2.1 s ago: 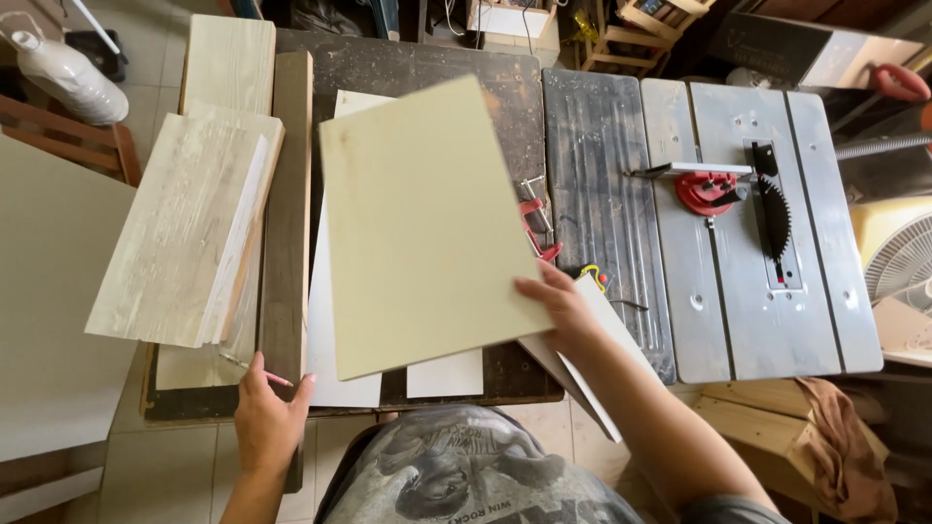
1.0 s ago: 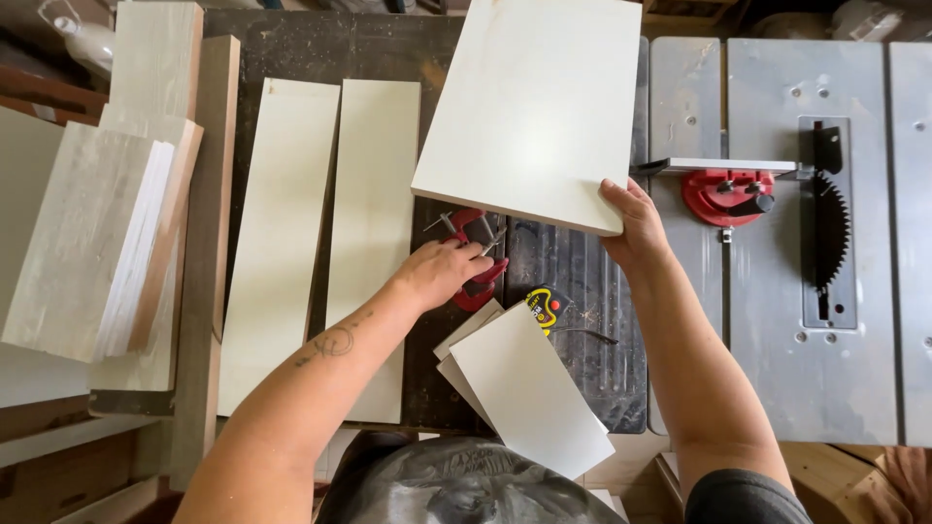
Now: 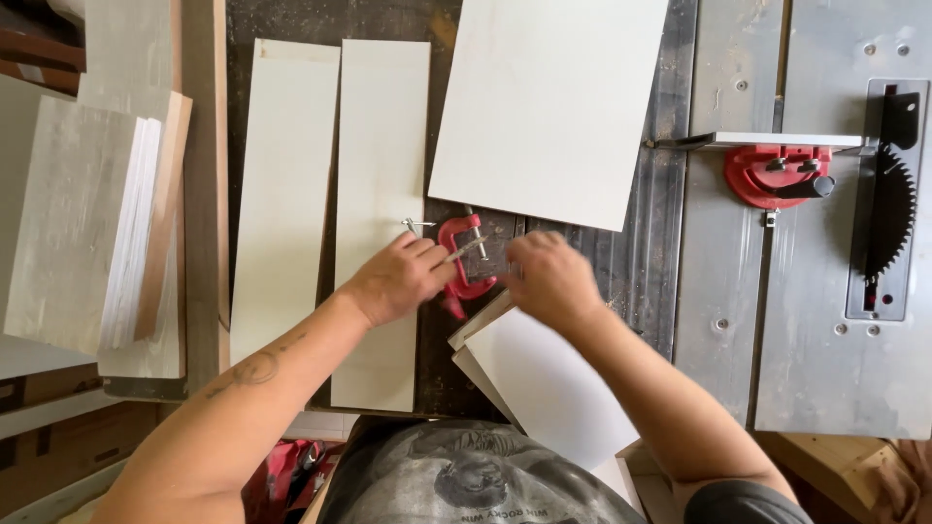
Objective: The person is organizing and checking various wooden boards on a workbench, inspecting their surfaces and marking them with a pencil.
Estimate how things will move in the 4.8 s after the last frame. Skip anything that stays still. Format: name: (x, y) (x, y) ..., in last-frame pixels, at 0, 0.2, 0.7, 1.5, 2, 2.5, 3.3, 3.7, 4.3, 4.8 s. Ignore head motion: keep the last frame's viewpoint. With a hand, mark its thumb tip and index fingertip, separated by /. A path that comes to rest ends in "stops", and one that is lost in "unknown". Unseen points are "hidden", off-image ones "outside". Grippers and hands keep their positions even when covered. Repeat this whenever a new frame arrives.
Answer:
pink pencil: (460, 252) (399, 254) (207, 341) (410, 352) (523, 258) (465, 268) (462, 319) (440, 200) (439, 120) (295, 348)
red C-clamp: (449, 291) (409, 301) (162, 391) (402, 394) (733, 336) (726, 329) (719, 334) stops
red C-clamp: (463, 255) (455, 246) (431, 261) (452, 449) (764, 383) (690, 340) (650, 345) stops
stack of small white boards: (542, 381) (542, 381) (542, 381) (542, 381) (542, 381) (549, 380) (545, 393) (564, 245) (554, 150) (551, 165)
left hand: (450, 278)/(444, 278) (407, 293)/(402, 292) (234, 382)/(238, 375) (427, 429)/(437, 425) (552, 318)/(554, 288) (513, 325)/(477, 284) (481, 353)/(468, 351) (477, 239)/(465, 239) (472, 150)/(463, 143) (329, 355)/(320, 351)
right hand: (506, 271)/(515, 258) (454, 298)/(467, 269) (467, 269)/(473, 285) (461, 482)/(457, 450) (700, 392)/(710, 388) (684, 369)/(693, 361) (586, 435)/(600, 418) (626, 270)/(632, 275) (614, 155)/(625, 182) (518, 345)/(525, 338)

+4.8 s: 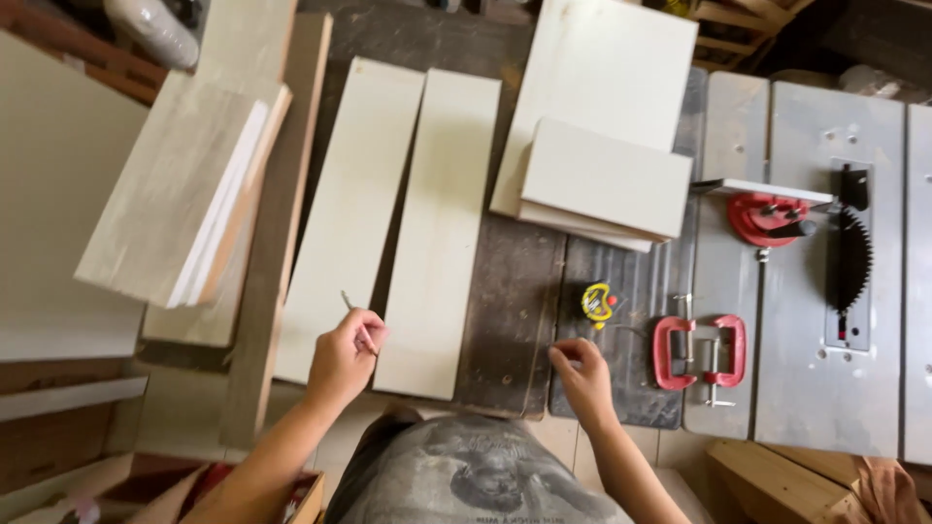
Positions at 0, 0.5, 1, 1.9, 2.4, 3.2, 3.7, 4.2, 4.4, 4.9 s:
pink pencil: (358, 320) (354, 357) (379, 358) (391, 354) (404, 349) (390, 352) (400, 358) (434, 347) (429, 349) (419, 357)
long white board: (440, 233) (440, 233) (441, 240) (509, 239) (499, 248) (501, 252) (502, 264) (483, 263) (479, 265) (474, 264)
left hand: (389, 330)/(380, 326) (372, 353)/(380, 376) (394, 360)/(397, 393) (408, 359)/(421, 378) (420, 352)/(436, 373) (405, 355)/(418, 369) (421, 364)/(425, 378) (459, 359)/(452, 371) (451, 363)/(448, 369) (437, 361)/(429, 372)
right hand: (554, 344)/(559, 340) (433, 371)/(467, 343) (393, 365)/(465, 326) (535, 359)/(486, 355) (578, 327)/(476, 328) (574, 332)/(480, 338) (567, 345)/(491, 351) (545, 358)/(491, 368) (539, 363)/(488, 373) (499, 403)/(495, 374)

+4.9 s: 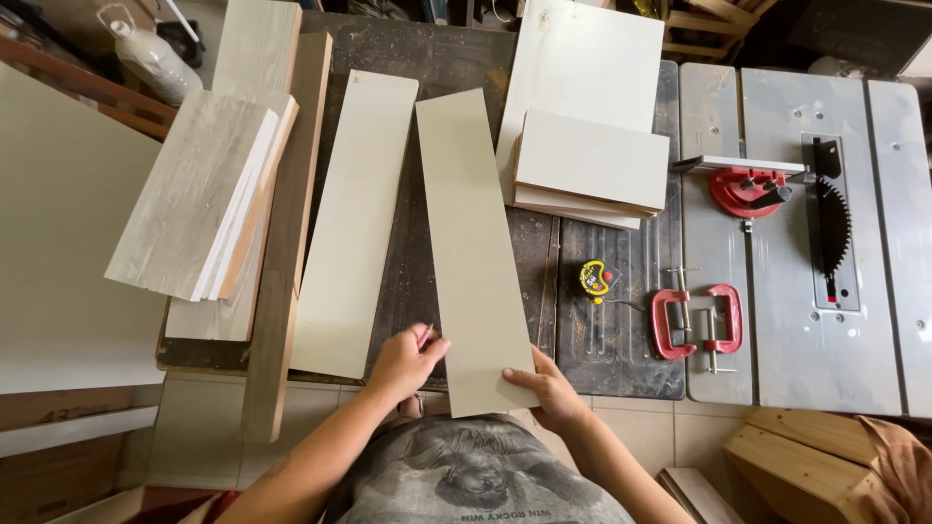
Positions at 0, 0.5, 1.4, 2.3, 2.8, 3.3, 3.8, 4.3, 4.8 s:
pink pencil: (427, 336) (539, 258) (425, 186) (412, 191) (432, 163) (431, 162) (432, 165) (430, 216) (423, 273)
long white board: (473, 247) (524, 307) (439, 208) (467, 190) (459, 191) stops
left hand: (444, 339)/(437, 350) (505, 245)/(541, 240) (440, 193)/(420, 208) (424, 172)/(436, 195) (450, 165)/(448, 173) (450, 164)/(448, 172) (450, 167)/(451, 173) (450, 216)/(446, 226) (442, 275)/(441, 282)
right hand: (506, 373)/(501, 350) (645, 419)/(626, 389) (409, 375)/(424, 312) (424, 359)/(452, 288) (432, 353)/(454, 294) stops

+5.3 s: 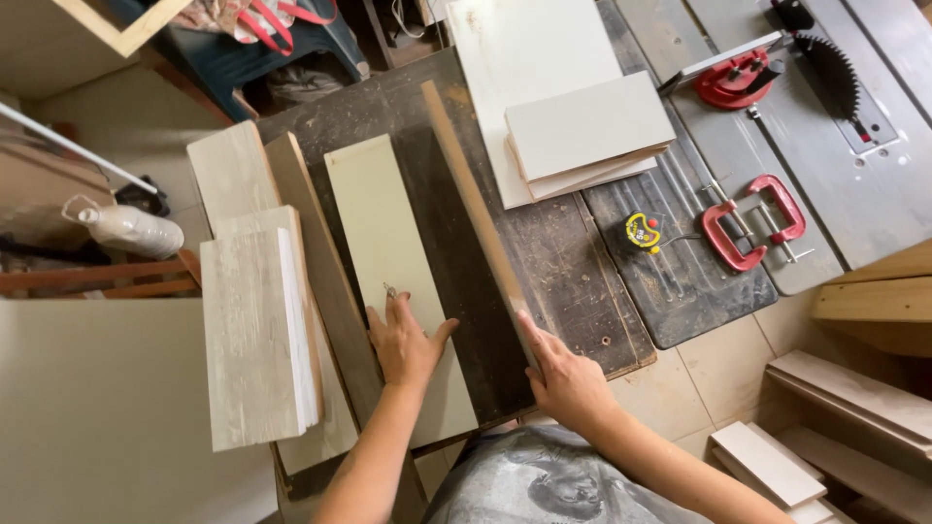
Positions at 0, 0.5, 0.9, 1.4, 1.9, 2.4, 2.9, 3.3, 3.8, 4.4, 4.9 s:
pink pencil: (390, 294) (391, 284) (401, 306) (348, 331) (351, 336) (401, 313) (445, 297) (459, 283) (411, 213) (424, 195) (441, 252)
long white board: (395, 269) (388, 275) (401, 279) (379, 286) (408, 289) (427, 274) (420, 252) (436, 243) (437, 248) (442, 238) (446, 233)
left hand: (459, 319)/(410, 298) (451, 329)/(404, 286) (454, 331)/(403, 290) (388, 354)/(342, 315) (386, 363)/(347, 326) (437, 342)/(395, 298) (475, 329)/(447, 284) (482, 313)/(465, 272) (419, 207)/(428, 213) (434, 189)/(434, 198) (454, 250)/(453, 258)
right hand: (530, 376)/(523, 314) (533, 377)/(520, 312) (531, 379)/(513, 319) (530, 381)/(508, 335) (533, 381)/(509, 338) (516, 393)/(510, 333) (520, 400)/(503, 329) (527, 390)/(502, 340) (523, 390)/(502, 349) stops

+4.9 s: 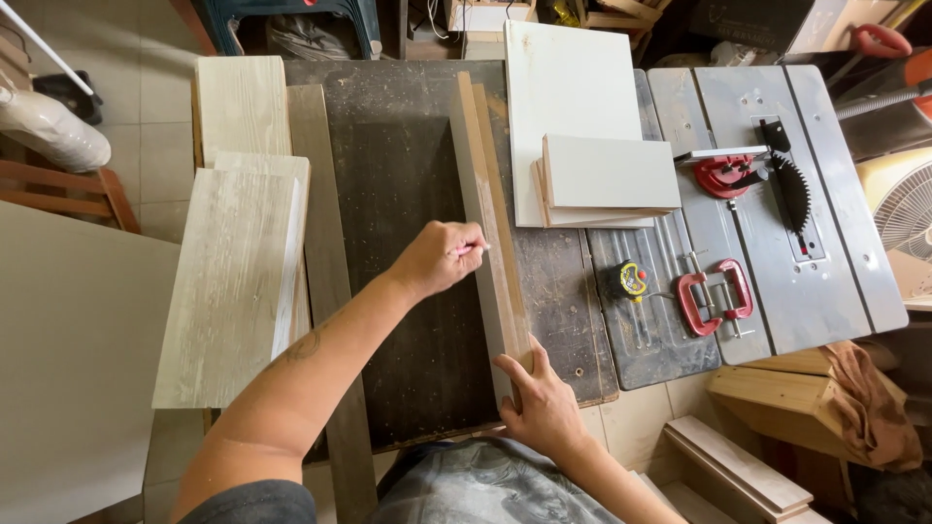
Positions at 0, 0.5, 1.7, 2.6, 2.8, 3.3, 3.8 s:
pink pencil: (467, 250) (472, 305) (442, 408) outside hidden outside (885, 392)
long white board: (502, 226) (503, 234) (522, 258) (541, 241) (611, 169) (550, 204) (538, 198)
long white board: (485, 233) (482, 241) (501, 261) (544, 330) (565, 310) (522, 306) (510, 284)
left hand: (481, 252)/(478, 260) (489, 308)/(491, 309) (457, 400)/(461, 398) outside unknown
right hand: (510, 403)/(496, 361) (511, 404)/(497, 361) (565, 409)/(499, 383) (684, 437)/(678, 315) (681, 367)/(731, 295) (579, 344)/(631, 258) (562, 329)/(616, 241)

